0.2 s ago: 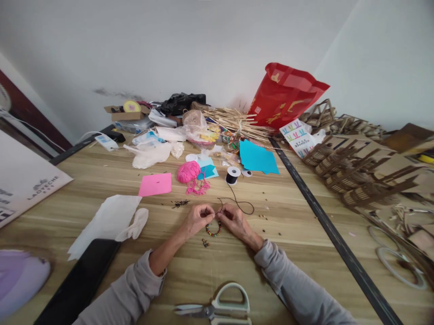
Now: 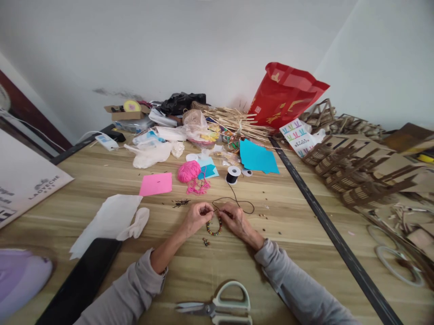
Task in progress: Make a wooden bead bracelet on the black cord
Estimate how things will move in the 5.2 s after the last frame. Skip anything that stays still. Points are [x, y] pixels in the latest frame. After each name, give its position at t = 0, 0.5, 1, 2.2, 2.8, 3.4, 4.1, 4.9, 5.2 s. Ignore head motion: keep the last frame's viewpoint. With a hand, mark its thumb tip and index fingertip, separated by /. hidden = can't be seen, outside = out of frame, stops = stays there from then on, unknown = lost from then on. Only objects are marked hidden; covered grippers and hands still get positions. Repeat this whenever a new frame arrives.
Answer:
right hand: [220, 213]/[219, 218] [216, 216]/[217, 216] [296, 236]/[289, 216] [294, 224]/[299, 210] [267, 201]/[265, 187] [259, 239]/[253, 215] [263, 247]/[267, 218] [243, 240]/[245, 213] [233, 240]/[229, 212]

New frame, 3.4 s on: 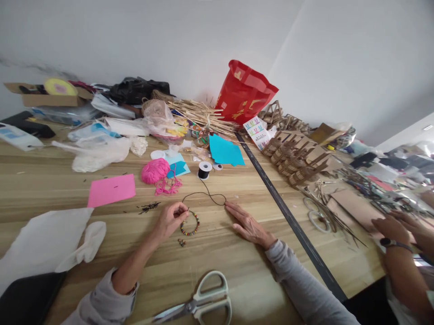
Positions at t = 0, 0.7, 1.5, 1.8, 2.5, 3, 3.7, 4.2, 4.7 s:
black cord strung with wooden beads: [197, 224] [198, 224] [197, 224] [197, 223] [197, 224] [190, 230] [186, 231] [186, 232] [191, 231]
left hand: [189, 213]/[186, 215] [189, 213]/[187, 215] [189, 213]/[187, 215] [189, 213]/[187, 215] [189, 213]/[187, 215] [188, 213]/[187, 214] [185, 208]/[182, 212] stops
right hand: [232, 228]/[225, 207] [236, 234]/[238, 207] [218, 232]/[218, 206] [209, 235]/[203, 208] [202, 247]/[201, 213] [194, 221]/[192, 203] [192, 230]/[192, 223] [191, 239]/[193, 227] [195, 221]/[196, 218]

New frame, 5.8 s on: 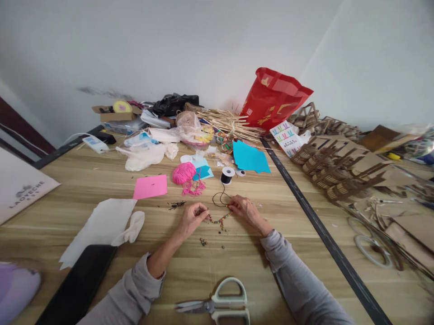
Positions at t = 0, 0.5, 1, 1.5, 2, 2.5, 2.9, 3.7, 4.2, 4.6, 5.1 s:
black cord strung with wooden beads: [221, 218] [226, 213] [237, 205] [238, 204] [239, 204] [239, 197] [239, 198] [244, 207] stops
left hand: [210, 212]/[208, 214] [211, 219]/[210, 219] [212, 217]/[211, 218] [215, 215]/[213, 215] [217, 217]/[216, 218] [226, 239]/[237, 229] [227, 245]/[234, 239] [209, 250]/[221, 246] [211, 245]/[219, 242] [211, 239]/[215, 240] [216, 245]/[215, 248]
right hand: [231, 206]/[231, 207] [240, 204]/[241, 205] [214, 217]/[215, 219] [215, 217]/[216, 216] [222, 214]/[220, 215] [231, 204]/[230, 206] [231, 205]/[230, 208] [223, 222]/[222, 225] [219, 225]/[216, 223] [220, 224]/[217, 224] [220, 224]/[219, 225]

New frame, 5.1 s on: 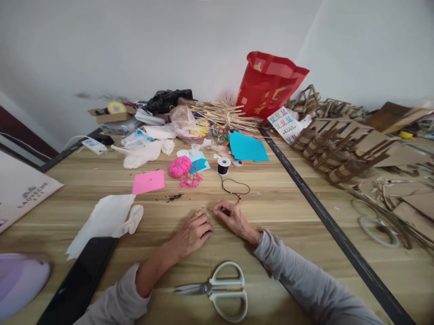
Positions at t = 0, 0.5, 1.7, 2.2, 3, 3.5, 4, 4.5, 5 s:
left hand: [212, 233]/[212, 235] [206, 210]/[206, 210] [207, 210]/[205, 208] [207, 210]/[206, 208] [207, 211]/[207, 208] [208, 213]/[204, 210] [208, 214]/[206, 214] [208, 213]/[206, 215] [207, 209]/[205, 211]

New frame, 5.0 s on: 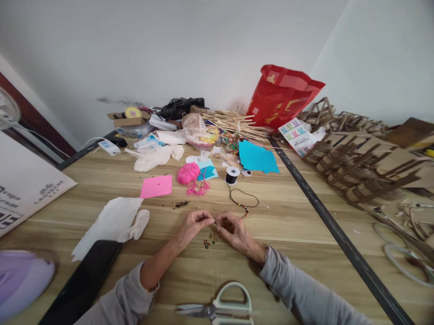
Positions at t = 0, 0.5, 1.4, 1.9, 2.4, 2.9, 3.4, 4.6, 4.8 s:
left hand: [215, 221]/[212, 223] [216, 221]/[212, 223] [212, 235]/[214, 237] [212, 230]/[214, 231] [215, 226]/[214, 223] [214, 226]/[213, 223] [214, 226]/[213, 223] [216, 229]/[214, 226] [216, 229]/[214, 226]

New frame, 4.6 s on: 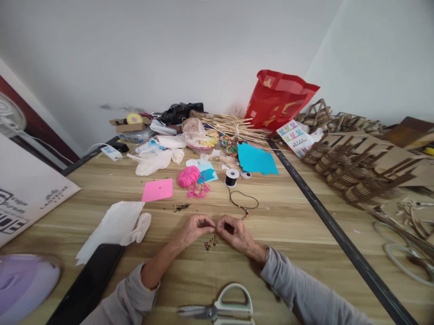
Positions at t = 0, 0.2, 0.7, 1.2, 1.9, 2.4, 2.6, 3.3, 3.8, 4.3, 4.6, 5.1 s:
left hand: [217, 231]/[214, 228] [217, 231]/[215, 228] [217, 231]/[212, 229] [215, 230]/[213, 230] [215, 228]/[212, 228] [215, 231]/[215, 230] [216, 241]/[217, 240] [216, 242]/[218, 244] [215, 241]/[217, 242] [214, 225]/[214, 225] stops

